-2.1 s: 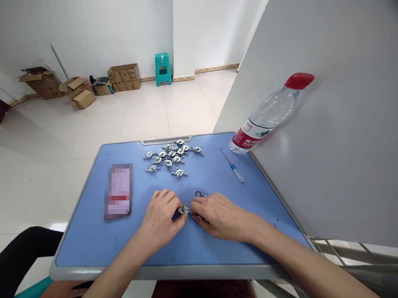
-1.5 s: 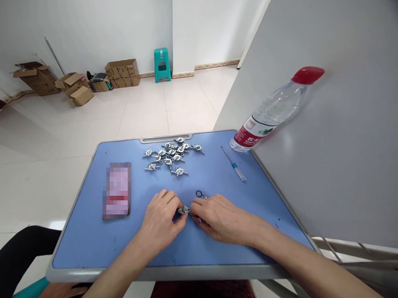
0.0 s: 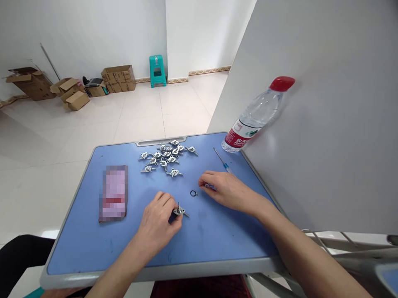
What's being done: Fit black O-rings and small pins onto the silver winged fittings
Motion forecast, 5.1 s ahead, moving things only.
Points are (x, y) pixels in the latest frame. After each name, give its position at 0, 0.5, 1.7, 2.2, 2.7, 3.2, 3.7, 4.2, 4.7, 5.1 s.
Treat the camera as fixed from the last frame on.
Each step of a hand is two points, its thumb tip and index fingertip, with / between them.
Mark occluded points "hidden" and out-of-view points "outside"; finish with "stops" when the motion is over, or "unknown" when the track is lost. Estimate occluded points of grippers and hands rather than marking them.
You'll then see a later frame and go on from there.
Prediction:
small screwdriver with purplish handle: (209, 186) (202, 193) (193, 217) (194, 218) (195, 213) (197, 208) (199, 203) (209, 194) (197, 202) (195, 203)
right hand: (205, 187)/(202, 190) (202, 191)/(199, 195) (196, 207)/(187, 214) (193, 208)/(188, 218) (193, 208)/(188, 215) (193, 210)/(189, 215) (190, 205)/(187, 206) (196, 185)/(201, 200) (191, 196)/(196, 209) (186, 200)/(192, 210)

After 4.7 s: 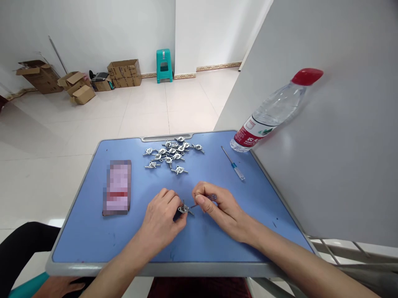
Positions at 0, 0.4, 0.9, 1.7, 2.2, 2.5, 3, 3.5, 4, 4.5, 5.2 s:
small screwdriver with purplish handle: (204, 201) (202, 202) (196, 204) (191, 210) (192, 211) (194, 208) (195, 209) (197, 205) (198, 202) stops
right hand: (197, 195)/(202, 208) (192, 199)/(198, 209) (196, 202)/(190, 207) (194, 204)/(184, 205) (191, 209)/(185, 206) (198, 203)/(185, 201) (196, 206)/(187, 204) (193, 205)/(192, 204) (196, 201)/(194, 202) stops

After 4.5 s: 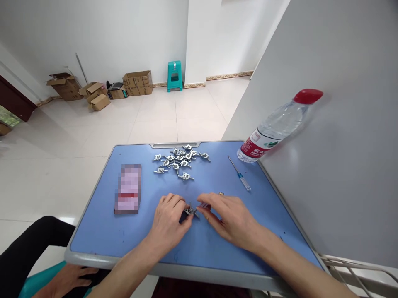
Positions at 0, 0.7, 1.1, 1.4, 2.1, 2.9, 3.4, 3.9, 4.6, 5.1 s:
right hand: (202, 206)/(197, 205) (200, 205)/(198, 205) (203, 203)/(195, 199) (201, 204)/(199, 203) (202, 201)/(200, 200) (202, 204)/(200, 204) (201, 204)/(199, 206) (199, 202)/(196, 197) (204, 202)/(193, 196) (204, 202)/(192, 194)

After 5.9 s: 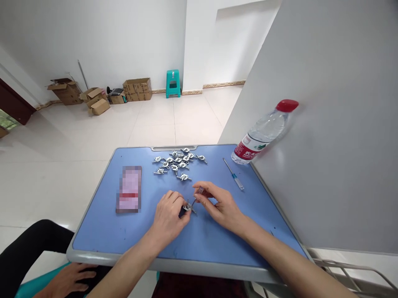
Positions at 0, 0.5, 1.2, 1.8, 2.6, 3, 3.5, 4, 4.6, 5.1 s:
small screwdriver with purplish handle: (198, 195) (199, 202) hidden hidden hidden (210, 199) (201, 200) (201, 200) (197, 200) (197, 200)
right hand: (199, 195)/(193, 189) (196, 205)/(195, 206) (198, 204)/(192, 209) (196, 205)/(192, 210) (196, 193)/(195, 197) (204, 185)/(202, 197) (202, 197)/(199, 205) (198, 202)/(194, 206) (201, 199)/(188, 191) (199, 198)/(189, 192)

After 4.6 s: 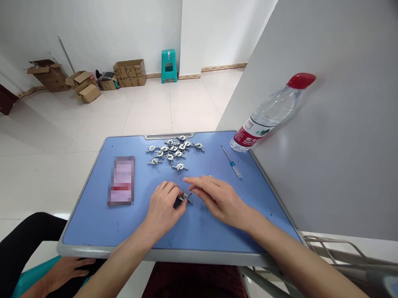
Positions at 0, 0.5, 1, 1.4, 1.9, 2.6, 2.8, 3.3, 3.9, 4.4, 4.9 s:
right hand: (197, 191)/(183, 183) (194, 190)/(183, 184) (195, 191)/(182, 181) (196, 190)/(182, 179) (196, 189)/(181, 182) (193, 193)/(188, 193) (197, 194)/(184, 190) (198, 190)/(185, 184) (198, 186)/(192, 187) (195, 188)/(195, 193) (198, 189)/(188, 187)

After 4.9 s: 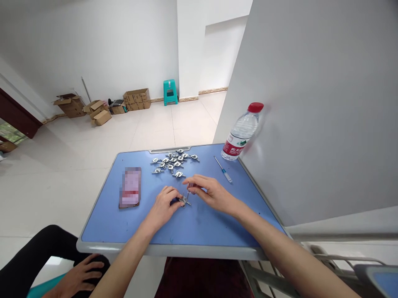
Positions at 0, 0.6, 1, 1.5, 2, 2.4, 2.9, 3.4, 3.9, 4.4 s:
right hand: (190, 187)/(183, 186) (191, 185)/(190, 189) (189, 186)/(186, 188) (190, 185)/(188, 189) (190, 188)/(188, 194) (189, 189)/(186, 195) (187, 189)/(187, 193) (188, 188)/(188, 190) (186, 191)/(184, 196) (193, 181)/(191, 186)

